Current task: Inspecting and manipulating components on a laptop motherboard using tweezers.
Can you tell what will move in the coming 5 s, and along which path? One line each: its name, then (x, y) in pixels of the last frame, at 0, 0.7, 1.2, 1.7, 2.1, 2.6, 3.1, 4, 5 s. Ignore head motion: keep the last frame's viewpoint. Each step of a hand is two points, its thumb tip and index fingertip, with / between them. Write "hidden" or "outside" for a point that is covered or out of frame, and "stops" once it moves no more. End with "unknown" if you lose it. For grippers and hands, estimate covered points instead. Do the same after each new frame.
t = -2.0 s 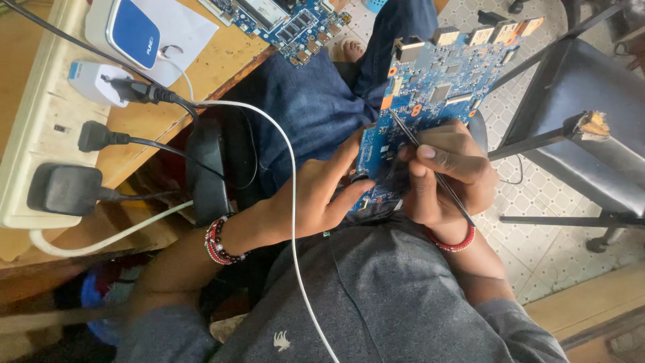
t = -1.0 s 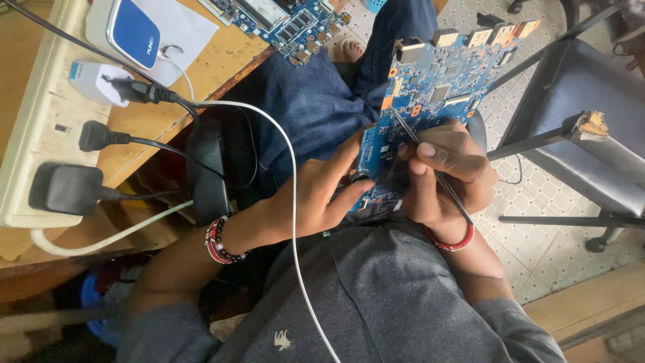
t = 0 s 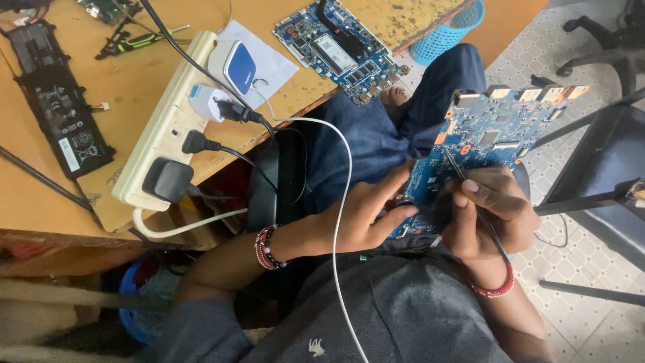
large blue laptop motherboard: (467, 161) (461, 158) (460, 159) (464, 155) (465, 159) (467, 152) (460, 149) (463, 152) (456, 145)
metal tweezers: (477, 205) (537, 179) (561, 199) (515, 187) (463, 194) (470, 187) (466, 192) (462, 187) (473, 193)
left hand: (412, 214)/(415, 158) (412, 205)/(409, 150) (413, 207)/(411, 156) (407, 205)/(406, 150) (404, 208)/(408, 152) (406, 205)/(410, 149) (406, 201)/(407, 141) (407, 201)/(412, 141) (406, 199)/(406, 141)
right hand: (469, 187)/(476, 187) (522, 158)/(536, 158) (546, 188)/(544, 163) (463, 183)/(469, 154) (415, 195)/(416, 165) (421, 186)/(424, 163) (417, 192)/(421, 168) (413, 190)/(423, 152) (425, 192)/(433, 163)

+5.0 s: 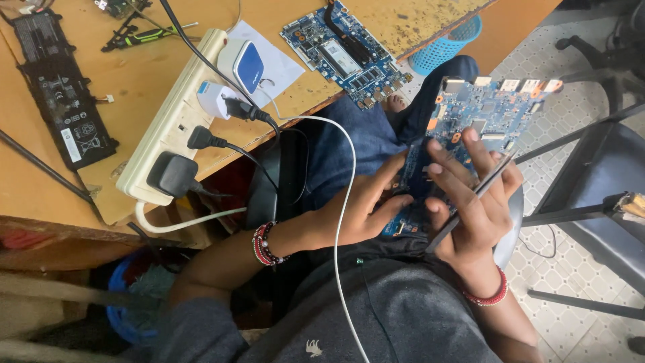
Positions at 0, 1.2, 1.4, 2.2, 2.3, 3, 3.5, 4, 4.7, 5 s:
large blue laptop motherboard: (456, 151) (462, 164) (461, 164) (461, 167) (461, 168) (458, 166) (458, 165) (452, 160) (396, 111) (525, 63)
metal tweezers: (472, 198) (534, 219) (541, 222) (546, 219) (543, 220) (521, 213) (512, 210) (531, 202) (481, 181) (554, 185)
left hand: (405, 203)/(407, 146) (404, 211)/(411, 163) (404, 211)/(411, 163) (406, 217)/(414, 169) (406, 219)/(413, 170) (405, 218)/(410, 168) (404, 218)/(409, 168) (400, 209)/(406, 162) (378, 182)/(365, 133) (369, 167)/(366, 125)
right hand: (425, 195)/(434, 167) (491, 221)/(514, 200) (488, 201)/(525, 194) (474, 191)/(519, 195) (483, 205)/(519, 190) (521, 242)/(537, 188) (506, 220)/(534, 192) (516, 215)/(537, 185) (440, 161)/(433, 168) (530, 143)/(511, 158)

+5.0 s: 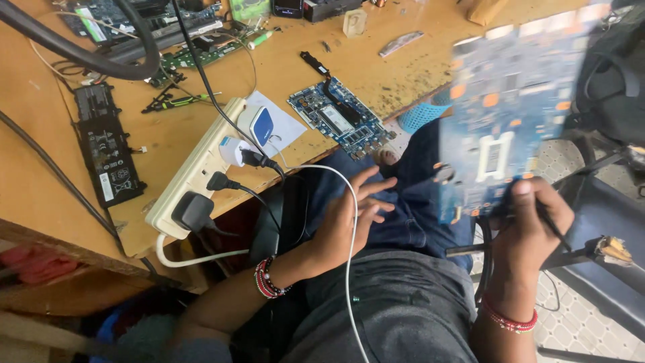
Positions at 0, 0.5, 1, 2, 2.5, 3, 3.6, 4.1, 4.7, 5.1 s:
large blue laptop motherboard: (504, 119) outside outside outside outside (644, 157) (633, 155) (606, 131) (607, 121) (606, 119)
metal tweezers: (547, 220) (633, 271) (614, 284) (602, 288) (603, 286) (600, 285) (597, 284) (597, 263) (596, 249) (593, 248)
left hand: (378, 205)/(375, 170) (400, 253)/(412, 231) (399, 259)/(412, 240) (394, 256)/(406, 240) (392, 255)/(403, 239) (392, 255)/(403, 239) (393, 255)/(404, 240) (398, 258)/(409, 242) stops
right hand: (519, 183)/(505, 197) outside/(616, 241) (634, 235)/(601, 227) (619, 240)/(588, 234) (618, 237)/(584, 234) (615, 236)/(581, 235) (611, 233)/(577, 234) (590, 218)/(561, 223) (589, 209)/(558, 209) (587, 210)/(556, 209)

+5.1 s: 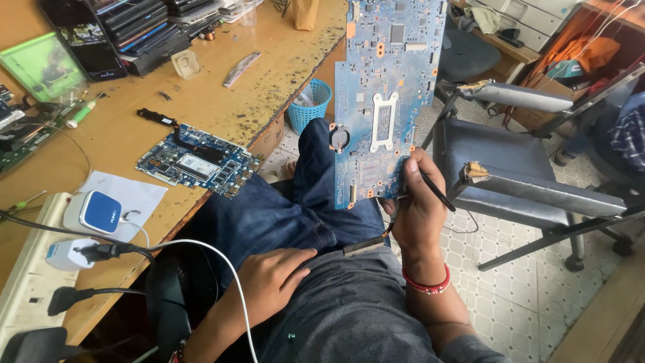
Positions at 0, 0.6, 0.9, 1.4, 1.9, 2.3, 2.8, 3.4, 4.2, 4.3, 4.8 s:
large blue laptop motherboard: (389, 83) (387, 88) (379, 85) (371, 84) (375, 83) (337, 94) (259, 148) (183, 178) (207, 161) (209, 162) (220, 158)
metal tweezers: (432, 188) (452, 210) (450, 211) (444, 206) (444, 207) (406, 203) (333, 241) (301, 266) (308, 268) stops
left hand: (310, 272)/(312, 252) (305, 271)/(309, 250) (305, 271)/(309, 251) (306, 271)/(309, 250) (306, 269)/(309, 251) (302, 262)/(302, 237) (299, 292)/(248, 223) (254, 314)/(229, 211) (240, 300)/(242, 216) (240, 301)/(247, 212) (251, 294)/(240, 218)
right hand: (415, 159)/(396, 168) (422, 184)/(398, 164) (417, 183)/(393, 169) (411, 179)/(387, 169) (412, 177)/(389, 164) (378, 183)/(373, 170) (307, 227)/(307, 212) (274, 311)/(267, 258) (278, 283)/(274, 266) (280, 280)/(275, 266) (283, 272)/(276, 264)

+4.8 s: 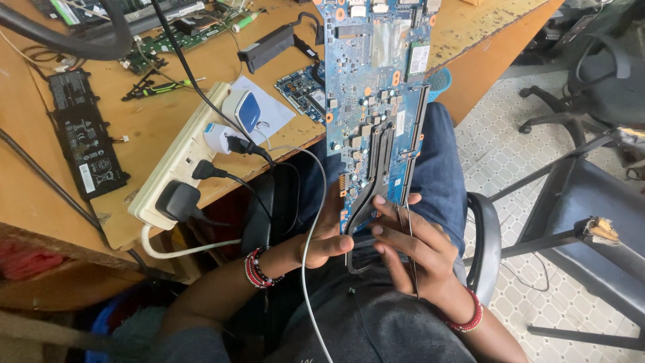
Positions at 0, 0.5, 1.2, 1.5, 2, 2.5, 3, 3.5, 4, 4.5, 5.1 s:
large blue laptop motherboard: (375, 109) (379, 112) (379, 115) (381, 118) (422, 125) (513, 106) (441, 113) (382, 188) (398, 195) (401, 177) (389, 177)
metal tweezers: (410, 248) (412, 249) (413, 250) (414, 251) (426, 223) (519, 204) (486, 208) (469, 205) (477, 215) (491, 247) (447, 265)
left hand: (350, 243)/(361, 172) (351, 245)/(364, 173) (351, 247)/(365, 176) (352, 252)/(365, 179) (395, 249)/(392, 176) (383, 251)/(408, 219) (375, 220)/(388, 164) (304, 231)/(391, 190) (348, 257)/(372, 227) (375, 272)/(396, 248) (376, 301)/(388, 279)
right hand: (379, 239)/(381, 229) (381, 238)/(383, 229) (382, 239)/(382, 230) (385, 239)/(386, 230) (382, 239)/(406, 192) (497, 178)/(495, 158) (487, 175)/(491, 166) (446, 182)/(450, 179) (466, 184)/(465, 168) (468, 234)/(467, 214) (424, 246)/(441, 247)

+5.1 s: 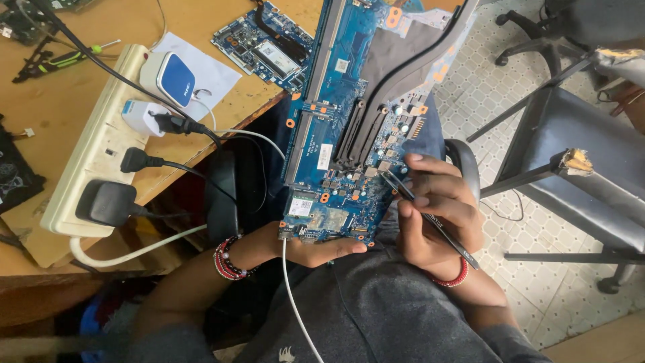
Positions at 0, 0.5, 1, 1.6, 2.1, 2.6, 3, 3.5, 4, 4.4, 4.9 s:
large blue laptop motherboard: (361, 121) (365, 119) (395, 89) (374, 99) (363, 97) (354, 108) stops
metal tweezers: (430, 219) (430, 217) (495, 178) (480, 164) (450, 192) (442, 195) (445, 197) (443, 196) stops
left hand: (356, 258)/(367, 234) (368, 257)/(383, 232) (407, 216)/(420, 196) (395, 207)/(407, 184) (398, 214)/(413, 193) (394, 226)/(408, 208) (389, 225)/(400, 217) (391, 224)/(401, 218) (390, 223)/(402, 215) stops
right hand: (405, 201)/(423, 200) (407, 198)/(413, 186) (467, 138)/(468, 131) (457, 136)/(455, 130) (436, 174)/(443, 164) (428, 174)/(434, 167) stops

